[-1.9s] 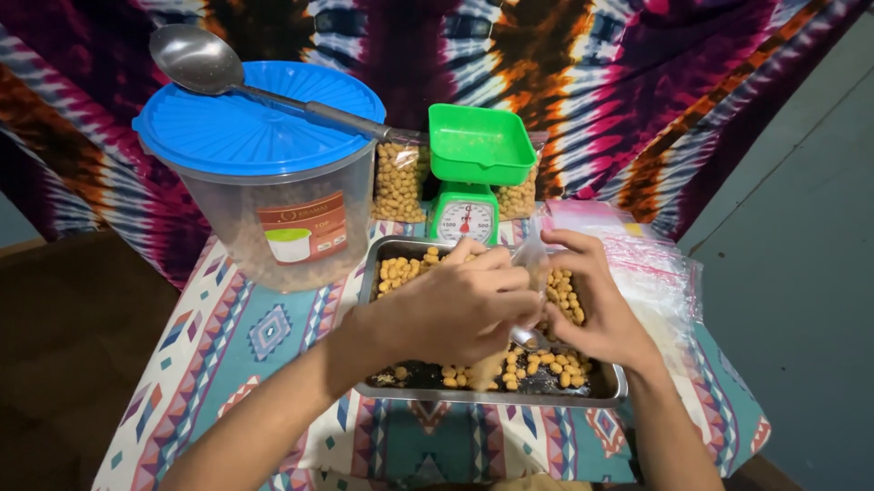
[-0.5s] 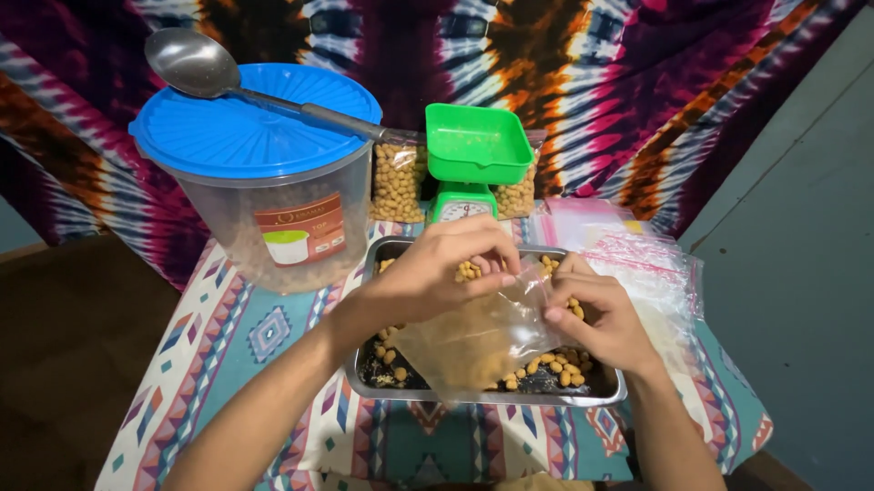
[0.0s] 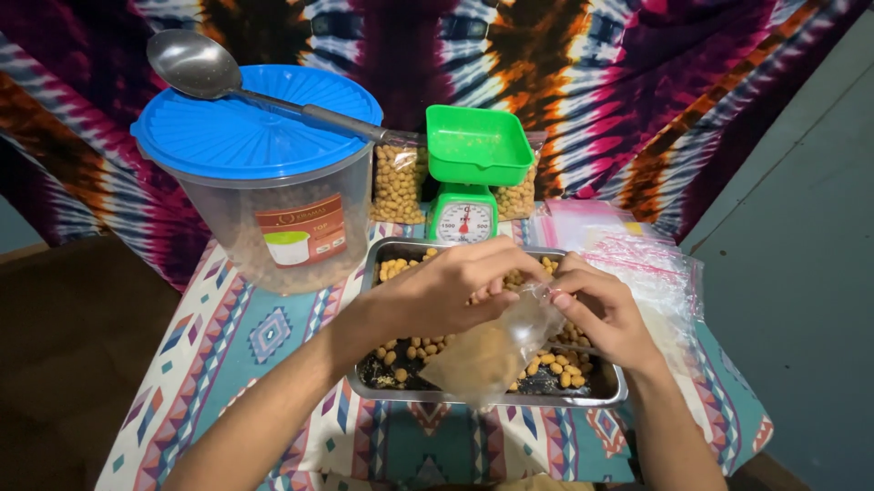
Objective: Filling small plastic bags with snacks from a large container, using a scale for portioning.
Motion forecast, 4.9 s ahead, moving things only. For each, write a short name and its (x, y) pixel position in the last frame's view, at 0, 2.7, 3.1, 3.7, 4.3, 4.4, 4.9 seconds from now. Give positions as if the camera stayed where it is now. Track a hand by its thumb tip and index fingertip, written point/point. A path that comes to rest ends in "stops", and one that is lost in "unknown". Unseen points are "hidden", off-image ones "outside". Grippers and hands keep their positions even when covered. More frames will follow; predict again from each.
small clear plastic bag: (494, 346) (456, 330) (458, 327) (478, 297) (477, 278) (477, 283) (458, 313)
left hand: (526, 302)/(539, 289) (498, 290)/(495, 282) (496, 277)/(497, 271) (496, 258)/(502, 249) (450, 271)/(458, 244) (436, 276)/(438, 258) (490, 289)/(512, 216)

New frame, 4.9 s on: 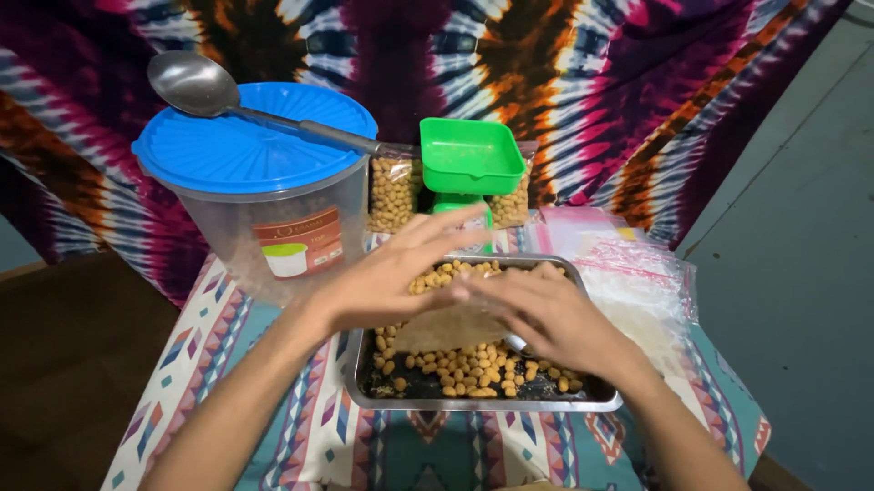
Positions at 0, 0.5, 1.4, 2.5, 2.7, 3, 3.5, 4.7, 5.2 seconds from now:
small clear plastic bag: (451, 322) (463, 334) (459, 334) (463, 310) (476, 307) (448, 288) (429, 299) stops
small metal spoon: (519, 344) (519, 344) (519, 344) (519, 344) (519, 344) (519, 344) (519, 344) (519, 344) (543, 344)
left hand: (480, 297)/(501, 226) (464, 305)/(483, 311) (449, 299)/(458, 295) (472, 340)/(488, 222) (485, 360)/(493, 257) (449, 330)/(459, 222) (437, 340)/(420, 246) (434, 332)/(425, 266) (433, 329)/(423, 266)
right hand: (499, 316)/(458, 274) (501, 330)/(498, 335) (499, 369)/(504, 348) (508, 338)/(511, 336) (502, 339)/(499, 330) (541, 305)/(549, 281) (525, 325)/(516, 309) (559, 344)/(565, 333) (598, 356)/(585, 340)

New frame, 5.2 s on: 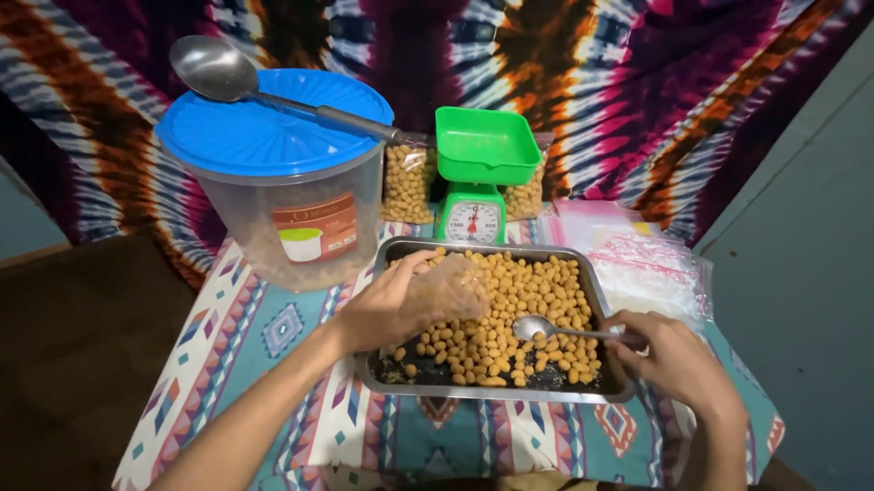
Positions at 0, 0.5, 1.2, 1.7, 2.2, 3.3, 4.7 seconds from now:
small metal spoon: (560, 330) (522, 353) (555, 375) (546, 347) (544, 341) (529, 327) (535, 325)
right hand: (611, 349)/(598, 333) (570, 352)/(555, 350) (585, 345)/(579, 353) (571, 327)/(563, 331) (581, 326)/(570, 332) (566, 331)/(561, 315) (580, 324)/(581, 325)

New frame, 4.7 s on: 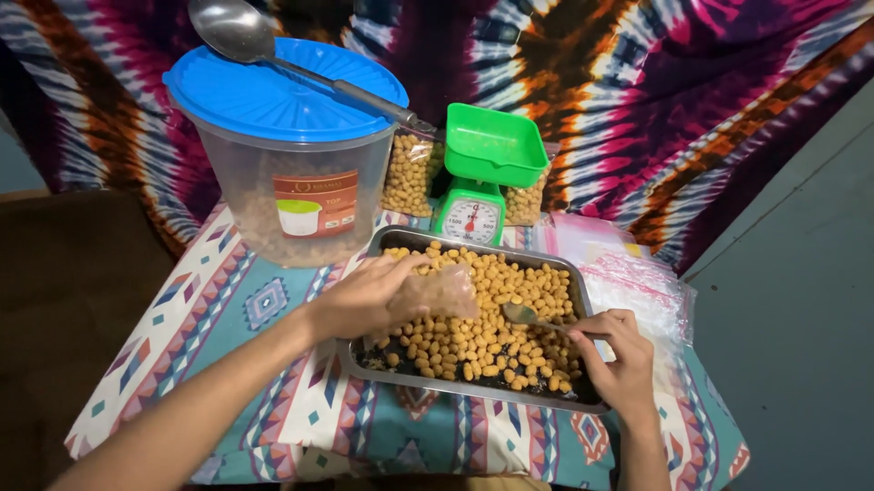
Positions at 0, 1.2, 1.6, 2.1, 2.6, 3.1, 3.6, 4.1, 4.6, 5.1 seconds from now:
small metal spoon: (539, 321) (525, 303) (553, 323) (553, 322) (550, 320) (550, 317) (545, 315) (543, 312) (539, 319) (531, 337)
right hand: (570, 334)/(570, 335) (565, 341)/(564, 329) (601, 325)/(594, 336) (589, 325)/(587, 330) (579, 326)/(578, 329) (579, 326)/(578, 328) (574, 327)/(571, 327) (571, 329)/(570, 327) (576, 332)/(574, 331) (565, 343)/(564, 338)

